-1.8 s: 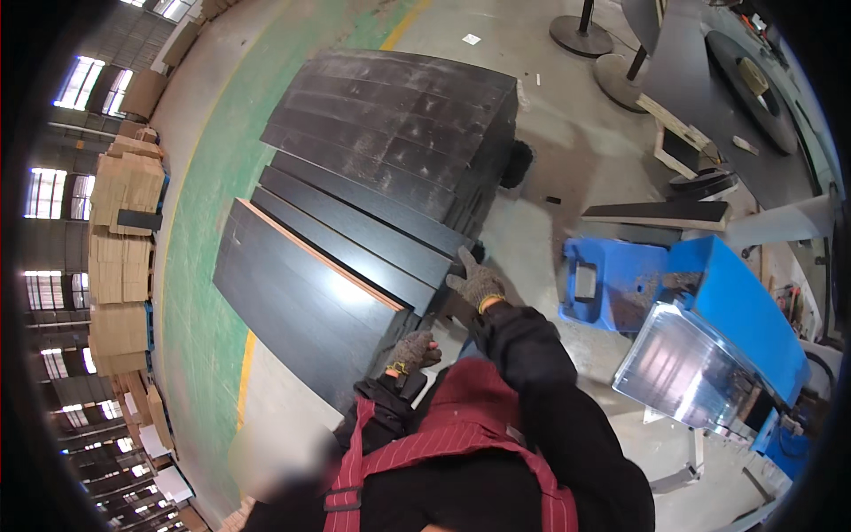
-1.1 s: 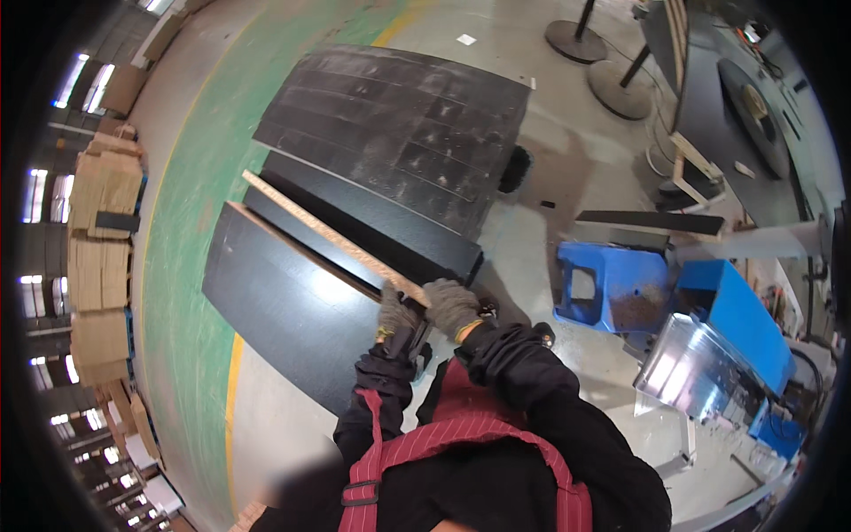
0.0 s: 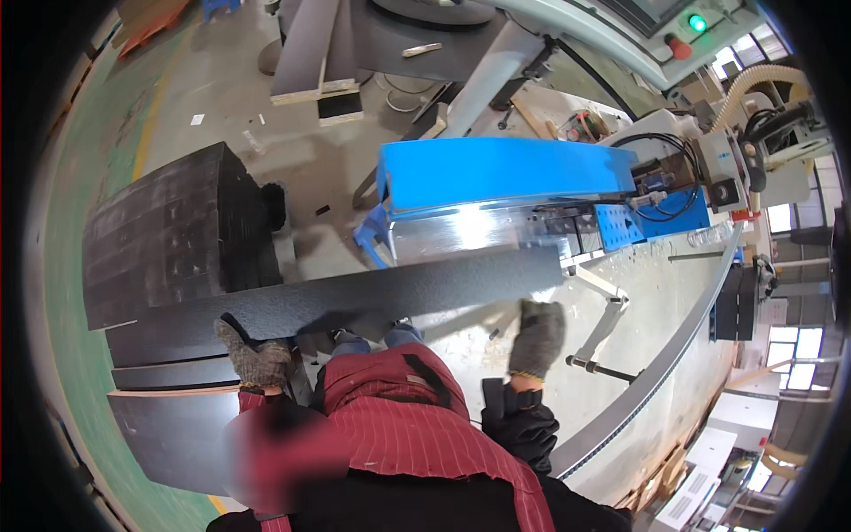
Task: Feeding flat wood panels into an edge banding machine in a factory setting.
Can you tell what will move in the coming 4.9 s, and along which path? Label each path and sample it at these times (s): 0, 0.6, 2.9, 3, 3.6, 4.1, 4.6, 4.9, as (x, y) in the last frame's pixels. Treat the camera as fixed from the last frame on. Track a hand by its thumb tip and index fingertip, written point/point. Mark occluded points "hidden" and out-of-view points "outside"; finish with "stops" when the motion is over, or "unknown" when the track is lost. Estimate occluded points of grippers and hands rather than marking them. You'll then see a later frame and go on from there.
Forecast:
long narrow black wood panel: (348, 298) (380, 261) hidden hidden hidden hidden hidden hidden
long narrow black wood panel: hidden hidden (223, 369) (228, 373) (382, 328) (368, 280) (402, 271) (395, 270)
left hand: (225, 325)/(237, 309) (275, 318)/(285, 303) (273, 379)/(280, 372) (244, 391)/(264, 374) (206, 369)/(225, 352) (236, 326)/(214, 313) (256, 318)/(261, 303) (222, 317)/(207, 310)
right hand: (546, 307)/(549, 295) (493, 249)/(507, 257) (306, 374)/(298, 349) (308, 383)/(298, 355) (590, 274)/(585, 279) (479, 251)/(482, 270) (527, 243)/(541, 256) (523, 239)/(548, 252)

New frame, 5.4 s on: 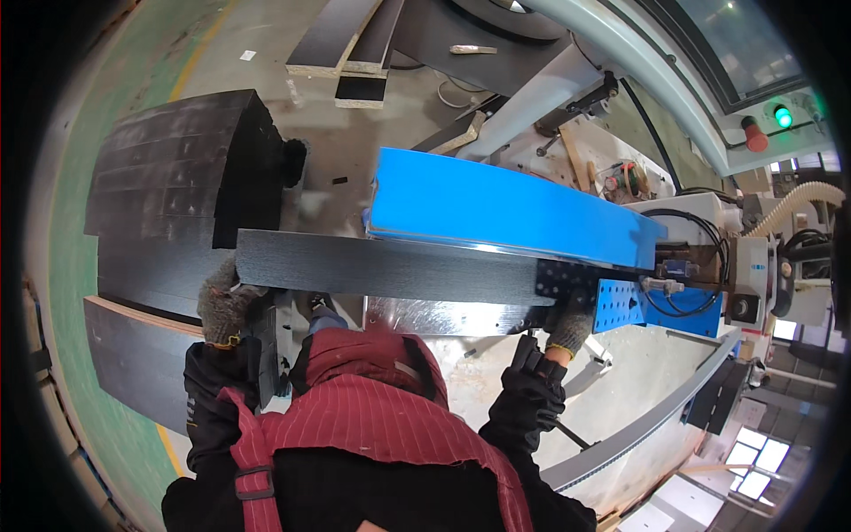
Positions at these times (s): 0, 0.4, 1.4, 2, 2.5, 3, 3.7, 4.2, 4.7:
long narrow black wood panel: (419, 269) (456, 268) hidden hidden hidden hidden hidden hidden hidden
long narrow black wood panel: (153, 255) (153, 255) (153, 255) (148, 249) (147, 263) (111, 286) (195, 313) (319, 285) (358, 265)
left hand: (260, 283)/(248, 257) (348, 292)/(330, 247) (272, 335)/(276, 343) (270, 338)/(262, 327) (261, 329)/(266, 325) (110, 292)/(119, 266) (154, 294)/(172, 271) (201, 289)/(196, 273) (172, 272)/(169, 262)
right hand: (577, 286)/(586, 290) (468, 297)/(503, 295) (240, 277)/(247, 243) (240, 269)/(250, 242) (228, 270)/(247, 252) (141, 297)/(155, 299) (348, 350)/(370, 302) (460, 293)/(498, 301) (489, 286)/(523, 299)

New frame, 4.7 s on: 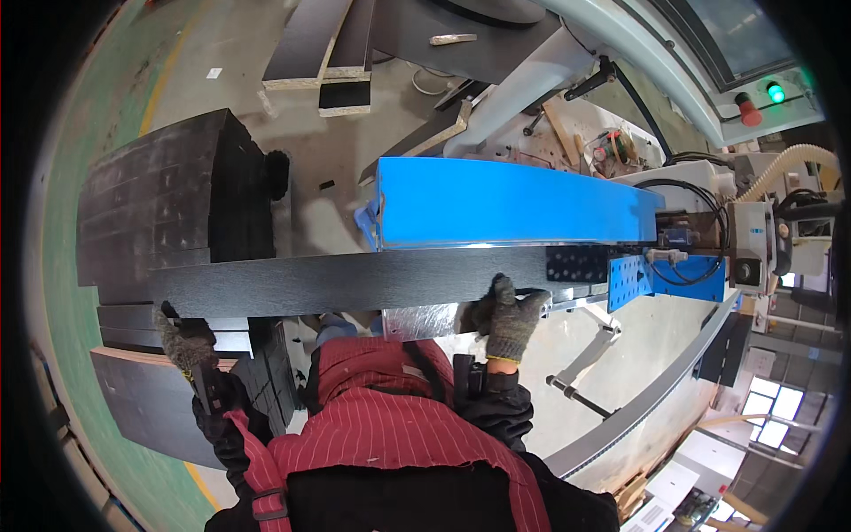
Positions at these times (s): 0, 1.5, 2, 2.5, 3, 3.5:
long narrow black wood panel: (372, 279) (540, 266) (578, 269) hidden hidden hidden
long narrow black wood panel: (133, 317) (133, 317) (133, 317) (133, 317) (161, 321) (215, 355)
left hand: (176, 311)/(171, 301) (489, 312)/(470, 268) (659, 204)/(650, 197) (255, 369)/(263, 365) (266, 375)/(267, 372) (177, 335)/(189, 320)
right hand: (502, 279)/(536, 286) (483, 298)/(539, 269) (576, 266)/(590, 246) (259, 326)/(256, 303) (245, 322)/(255, 297) (281, 394)/(294, 375)

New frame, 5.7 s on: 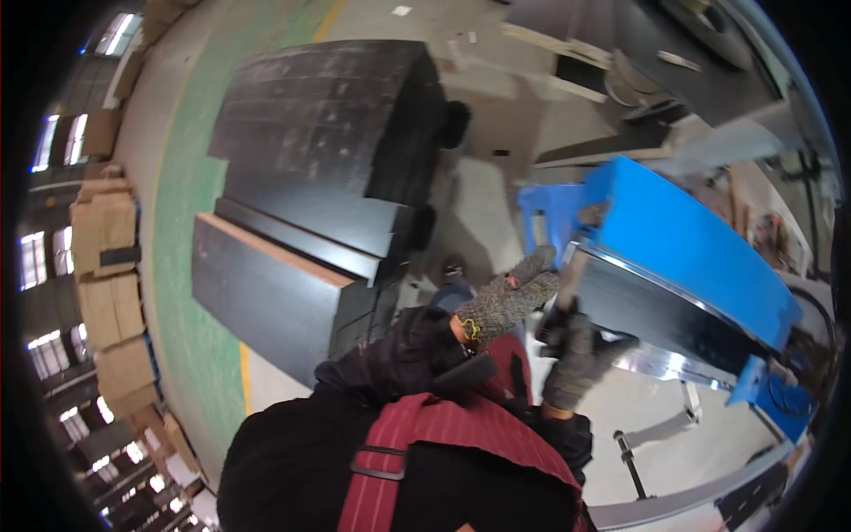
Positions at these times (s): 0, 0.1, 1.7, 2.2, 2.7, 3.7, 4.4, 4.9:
long narrow black wood panel: (295, 238) (295, 238) (464, 306) (533, 265) (548, 277) (580, 273) (684, 319) hidden
left hand: (549, 292)/(554, 260) (461, 294)/(469, 279) (312, 246)/(335, 242) (402, 245)/(423, 237) (323, 235)/(316, 219) (455, 271)/(446, 231) (391, 285)/(397, 285) (378, 268)/(380, 266)
right hand: (585, 316)/(618, 313) (621, 315)/(643, 319) (673, 381)/(671, 373) (636, 317)/(644, 328) (672, 327)/(670, 335) (716, 344)/(712, 351) (687, 329)/(678, 337) (374, 260)/(392, 228)

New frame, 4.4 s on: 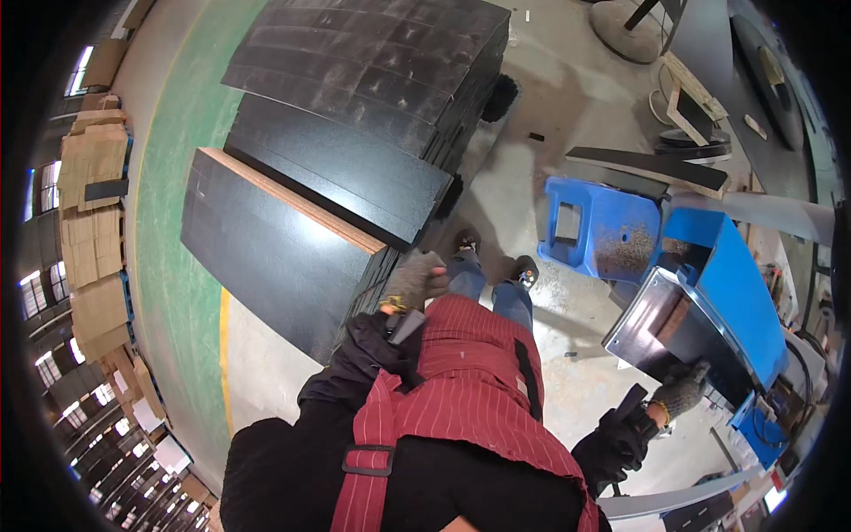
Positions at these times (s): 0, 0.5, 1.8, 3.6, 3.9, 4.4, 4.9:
long narrow black wood panel: (343, 148) (343, 148) (426, 260) (713, 351) (711, 345) (725, 363) (733, 378)
left hand: (437, 261)/(441, 262) (417, 239)/(417, 236) (315, 179)/(348, 176) (549, 269)/(539, 209) (588, 305)/(573, 265) (659, 350)/(669, 310) (683, 405)/(683, 392)
right hand: (704, 359)/(694, 364) (435, 235)/(456, 203) (534, 354)/(552, 340) (712, 381)/(707, 381) (700, 360)/(694, 365) (685, 350)/(683, 352) (718, 376)/(714, 374)

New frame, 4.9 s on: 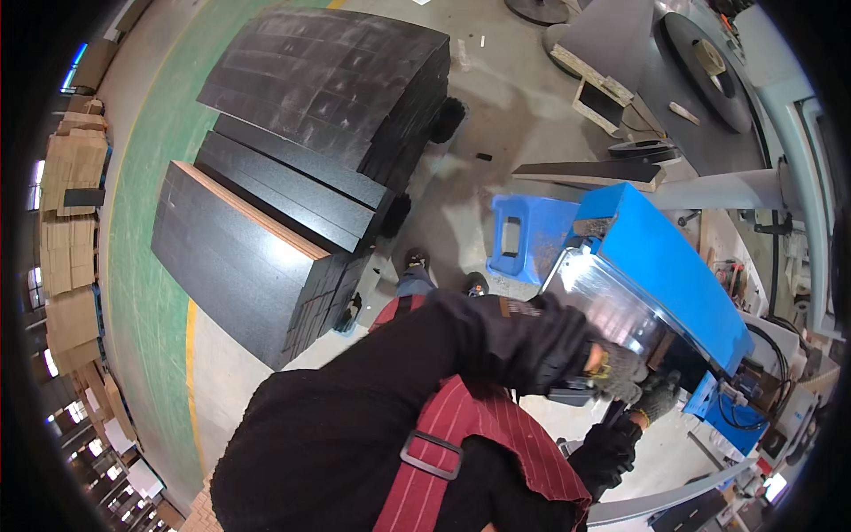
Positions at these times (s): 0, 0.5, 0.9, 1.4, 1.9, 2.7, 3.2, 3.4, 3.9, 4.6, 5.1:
long narrow black wood panel: (289, 181) (289, 181) (289, 181) (279, 178) (237, 209) (533, 273) (562, 286) (596, 298) (629, 303) (649, 322) hidden
long narrow black wood panel: (275, 201) (275, 201) (275, 201) (275, 201) (275, 201) (275, 201) (275, 201) (275, 201) (275, 201) (271, 189) (251, 205)
left hand: (631, 396)/(633, 384) (360, 259)/(369, 263) (349, 261)/(356, 268) (346, 256)/(354, 260) (261, 250)/(284, 231) (456, 242)/(477, 238) (364, 194)/(361, 185) (389, 205)/(381, 179) (523, 301)/(530, 259) (391, 248)/(381, 230) (363, 266)/(380, 268)
right hand: (676, 369)/(672, 369) (382, 234)/(393, 212) (377, 202)/(398, 187) (363, 226)/(378, 203) (287, 250)/(299, 223) (587, 328)/(594, 336) (639, 357)/(635, 363) (659, 367)/(655, 368) (627, 349)/(640, 359) (656, 351)/(663, 354) (360, 280)/(366, 244)

